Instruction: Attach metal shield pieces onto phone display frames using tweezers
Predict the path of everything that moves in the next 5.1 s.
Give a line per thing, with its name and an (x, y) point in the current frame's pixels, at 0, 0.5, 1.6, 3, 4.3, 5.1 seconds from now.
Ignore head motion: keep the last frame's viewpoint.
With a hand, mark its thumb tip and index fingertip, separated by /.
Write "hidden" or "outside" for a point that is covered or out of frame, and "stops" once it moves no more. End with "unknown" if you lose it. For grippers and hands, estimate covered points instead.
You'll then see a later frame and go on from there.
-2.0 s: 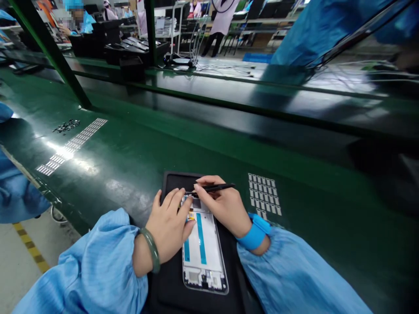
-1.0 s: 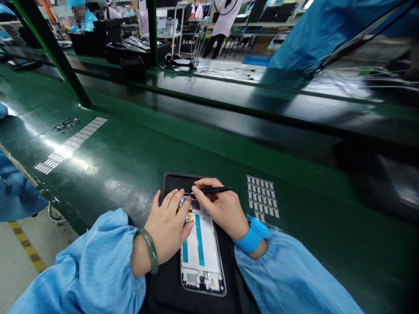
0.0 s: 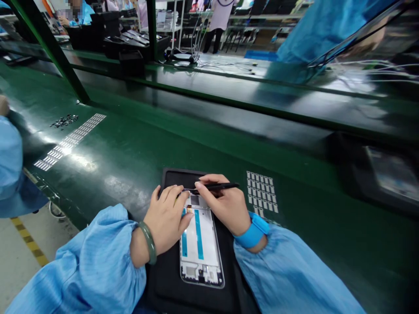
left hand: (190, 212)/(190, 193) (184, 190)/(187, 189) (187, 188)/(183, 190) (187, 194)/(187, 189) (187, 201)/(186, 189) (188, 200)/(186, 188)

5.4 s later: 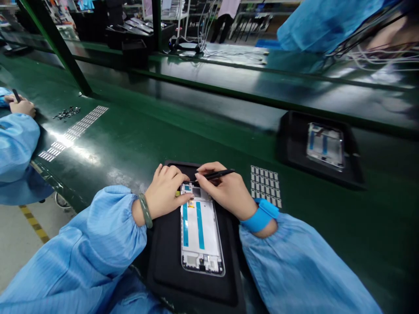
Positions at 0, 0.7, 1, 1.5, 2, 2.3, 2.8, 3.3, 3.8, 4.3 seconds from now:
black tweezers: (215, 175) (214, 177) (224, 181) (221, 185) (223, 185) (221, 187) (221, 186) (217, 190) (221, 187) (219, 186)
left hand: (190, 194)/(188, 181) (191, 194)/(188, 182) (192, 193)/(189, 182) (192, 192)/(189, 182) (192, 192)/(189, 182) (191, 192)/(189, 182) (191, 193)/(189, 182) (191, 192)/(189, 182) (191, 191)/(189, 182) (191, 182)/(187, 183)
right hand: (199, 175)/(198, 173) (200, 177)/(197, 173) (204, 179)/(205, 175) (202, 182)/(202, 180) (203, 182)/(204, 180) (202, 183)/(202, 182) (202, 182)/(203, 181) (199, 185)/(198, 182) (202, 181)/(202, 180) (201, 181)/(201, 180)

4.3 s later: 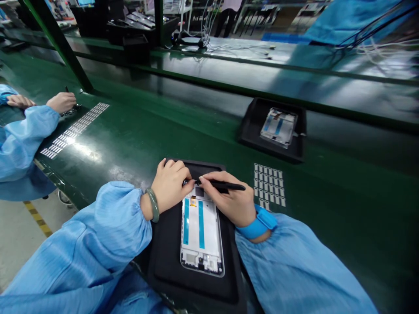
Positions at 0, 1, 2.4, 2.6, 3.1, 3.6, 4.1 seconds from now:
black tweezers: (221, 184) (219, 173) (227, 169) (225, 171) (223, 173) (212, 171) (219, 172)
left hand: (193, 180)/(188, 181) (192, 189)/(188, 181) outside/(252, 265) (248, 282)/(235, 228) (230, 240)/(210, 200) (230, 238)/(210, 200) (227, 235)/(210, 201)
right hand: (203, 179)/(202, 178) (203, 171)/(205, 165) (208, 167)/(208, 161) (207, 170)/(207, 163) (205, 173)/(203, 166) (198, 173)/(193, 168) (203, 172)/(201, 167)

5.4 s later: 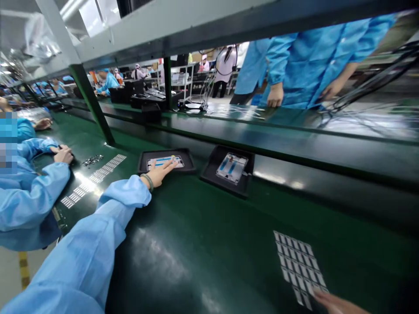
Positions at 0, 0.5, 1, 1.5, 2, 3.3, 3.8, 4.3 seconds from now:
black tweezers: hidden hidden outside (378, 312) outside outside outside outside
black tray with phone display frame: (166, 162) (174, 151) (179, 150) stops
black tray with phone display frame: (230, 168) (230, 168) (223, 165) (220, 218) outside outside stops
left hand: (156, 177)/(176, 164) (172, 161)/(170, 152) (203, 179)/(204, 177) (195, 258)/(195, 251) outside (281, 297)/(291, 290) (292, 301)/(291, 291) (295, 304)/(287, 293)

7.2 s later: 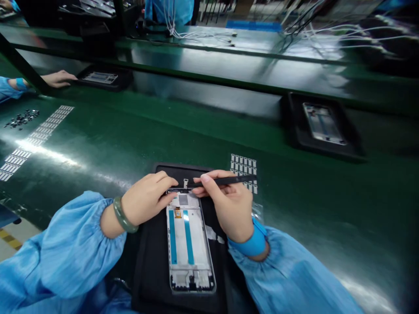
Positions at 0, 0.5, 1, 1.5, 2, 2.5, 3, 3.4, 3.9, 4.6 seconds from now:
black tweezers: (224, 181) (211, 185) (210, 186) (208, 187) (215, 179) (206, 184) (205, 186) (205, 192) (201, 196) (211, 189)
small metal shield piece: (186, 184) (177, 191) (177, 192) (177, 192) (177, 192) (177, 192) (177, 192) (177, 192) hidden hidden
left hand: (176, 193)/(178, 188) (176, 212)/(175, 201) (176, 212)/(176, 201) (175, 211)/(180, 199) (180, 213)/(181, 199) (178, 213)/(182, 196) (178, 213)/(182, 194) (178, 213)/(182, 195) (181, 214)/(183, 195) (177, 200)/(178, 191)
right hand: (203, 175)/(205, 176) (189, 185)/(191, 186) (188, 185)/(190, 187) (188, 186)/(189, 188) (192, 179)/(193, 174) (185, 184)/(186, 183) (186, 185)/(185, 183) (186, 188)/(183, 185) (185, 191)/(178, 189) (189, 187)/(189, 184)

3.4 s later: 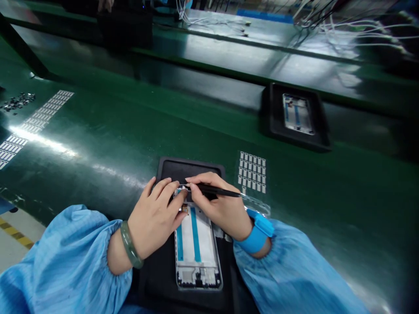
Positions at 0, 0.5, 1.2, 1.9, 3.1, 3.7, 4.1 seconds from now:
black tweezers: (213, 190) (209, 193) (219, 186) (214, 185) (210, 179) (233, 170) (273, 168)
black tray with phone display frame: (194, 235) (194, 235) (194, 235) (194, 235) (194, 235) (194, 235) (174, 212)
left hand: (182, 209)/(186, 191) (185, 210)/(187, 191) (182, 197)/(183, 187) (180, 184)/(178, 184) (184, 199)/(179, 184) (199, 212)/(200, 198) (233, 275)/(213, 240)
right hand: (193, 184)/(190, 181) (191, 188)/(184, 185) (195, 183)/(196, 181) (193, 182)/(193, 181) (190, 180)/(190, 176) (207, 166)/(209, 165) (250, 161)/(251, 161)

